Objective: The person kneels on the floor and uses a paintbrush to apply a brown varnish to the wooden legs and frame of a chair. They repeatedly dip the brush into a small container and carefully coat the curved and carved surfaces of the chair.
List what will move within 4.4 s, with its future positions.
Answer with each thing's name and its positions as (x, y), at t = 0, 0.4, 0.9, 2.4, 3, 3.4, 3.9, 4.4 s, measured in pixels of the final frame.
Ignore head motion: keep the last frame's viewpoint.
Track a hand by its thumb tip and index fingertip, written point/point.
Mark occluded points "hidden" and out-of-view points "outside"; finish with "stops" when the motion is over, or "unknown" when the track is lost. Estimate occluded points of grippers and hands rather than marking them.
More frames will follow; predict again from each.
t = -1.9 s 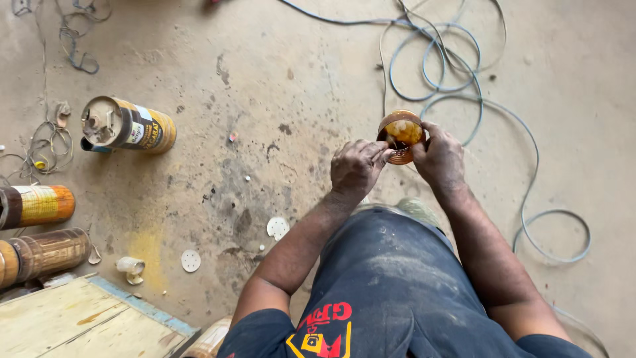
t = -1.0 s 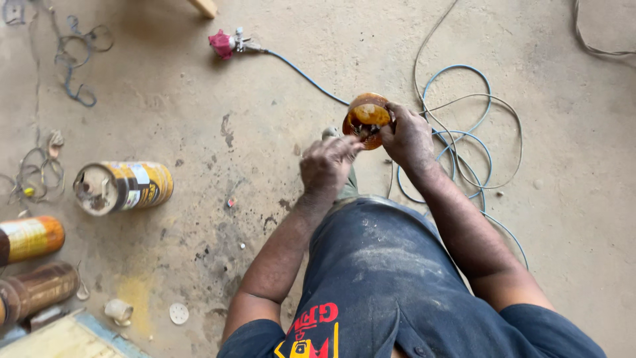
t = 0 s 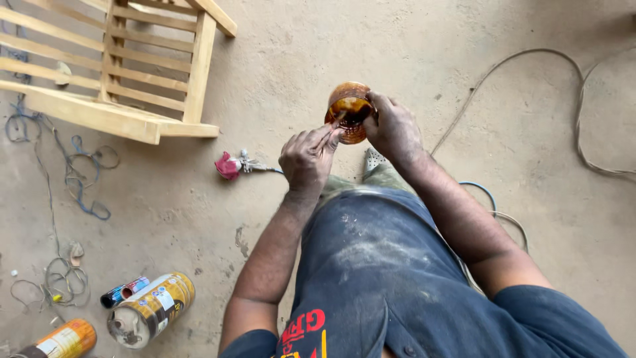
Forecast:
small amber varnish container: (350, 111) outside outside outside outside outside outside outside
thin flat paintbrush: (329, 131) (304, 11) outside outside outside outside outside outside
left hand: (343, 134)/(332, 126) (314, 15)/(304, 3) outside outside outside outside outside outside
right hand: (372, 118)/(372, 92) (351, 6)/outside outside outside outside outside outside outside

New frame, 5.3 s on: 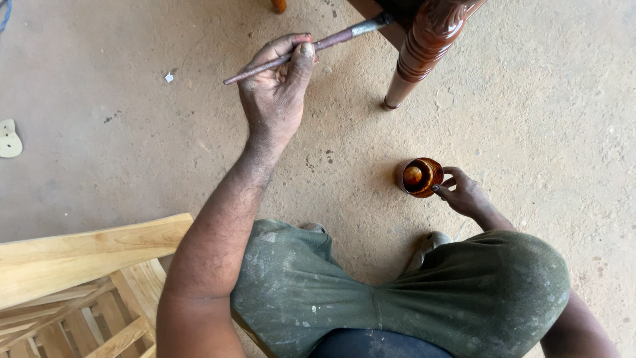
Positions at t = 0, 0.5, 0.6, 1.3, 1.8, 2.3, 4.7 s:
thin flat paintbrush: (308, 49) (301, 51) (291, 42) (281, 27) (273, 17) (268, 8) hidden
left hand: (302, 52)/(304, 42) (296, 54)/(298, 44) (289, 47)/(289, 38) (276, 30)/(276, 20) (271, 21)/(268, 10) (264, 9)/outside outside

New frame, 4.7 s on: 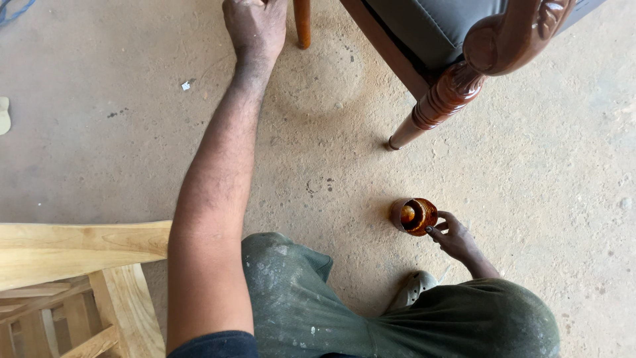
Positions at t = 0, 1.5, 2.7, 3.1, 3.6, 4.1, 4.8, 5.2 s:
thin flat paintbrush: hidden (361, 96) (324, 70) (321, 71) (325, 77) (300, 42) (297, 46) (295, 85)
left hand: outside (365, 97)/(363, 86) (322, 77)/(320, 65) (318, 78)/(317, 68) (321, 82)/(321, 70) (298, 43)/(297, 31) (297, 46)/(294, 35) (292, 86)/(295, 80)

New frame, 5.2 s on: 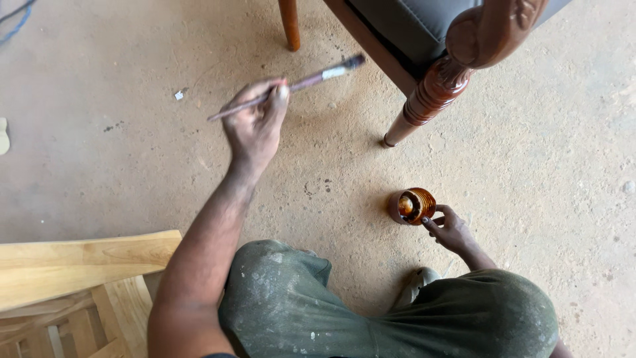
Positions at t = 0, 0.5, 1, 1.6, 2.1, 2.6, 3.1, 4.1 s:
small amber varnish container: (412, 206) (406, 214) (431, 212) (436, 215) (432, 207) (430, 205) (430, 206) (539, 221)
thin flat paintbrush: (286, 88) (281, 187) (321, 206) (403, 171) (433, 168) (432, 165) (430, 167) (391, 201)
left hand: (282, 89)/(285, 83) (277, 191)/(280, 181) (326, 210)/(326, 199) (384, 198)/(386, 178) (435, 178)/(437, 163) (434, 175)/(435, 159) (434, 179)/(434, 160) (397, 201)/(400, 196)
right hand: (422, 218)/(434, 207) (421, 214)/(429, 204) (446, 216)/(450, 202) (447, 220)/(456, 203) (441, 211)/(454, 193) (439, 211)/(452, 194) (439, 212)/(452, 193) (557, 228)/(551, 218)

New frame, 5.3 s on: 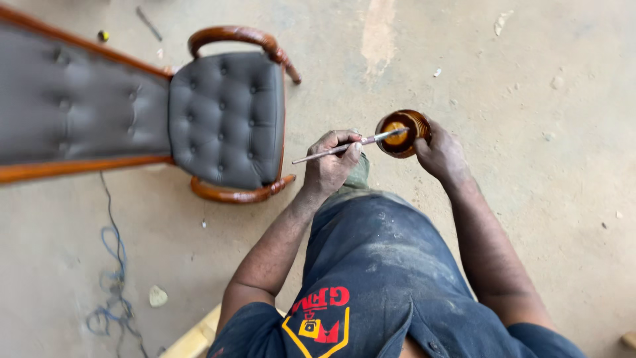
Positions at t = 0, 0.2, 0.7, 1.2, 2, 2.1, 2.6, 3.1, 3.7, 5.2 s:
small amber varnish container: (402, 133) (412, 73) outside outside outside outside outside (190, 3) (197, 4) (197, 4)
thin flat paintbrush: (351, 145) (368, 88) outside outside outside outside outside (234, 14) outside (264, 48)
left hand: (359, 145)/(357, 139) (377, 88)/(376, 79) outside outside outside outside outside (231, 13)/(231, 21) (254, 3)/(255, 8) (262, 46)/(264, 53)
right hand: (421, 139)/(423, 117) (429, 89)/(433, 64) outside outside outside outside outside (199, 16)/(197, 18) (209, 25)/(204, 25) (221, 11)/(210, 22)

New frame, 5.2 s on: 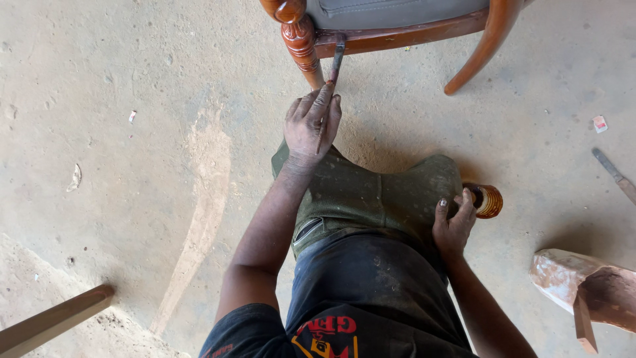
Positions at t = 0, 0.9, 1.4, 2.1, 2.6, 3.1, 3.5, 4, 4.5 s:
thin flat paintbrush: (329, 94) (320, 98) (329, 98) (351, 95) (358, 92) (334, 97) (370, 95) (328, 104) (400, 88)
left hand: (333, 99)/(325, 82) (330, 102)/(321, 87) (336, 108)/(327, 94) (354, 102)/(345, 86) (366, 95)/(357, 82) (340, 104)/(331, 90) (374, 104)/(365, 91) (336, 107)/(326, 92) (405, 95)/(400, 78)

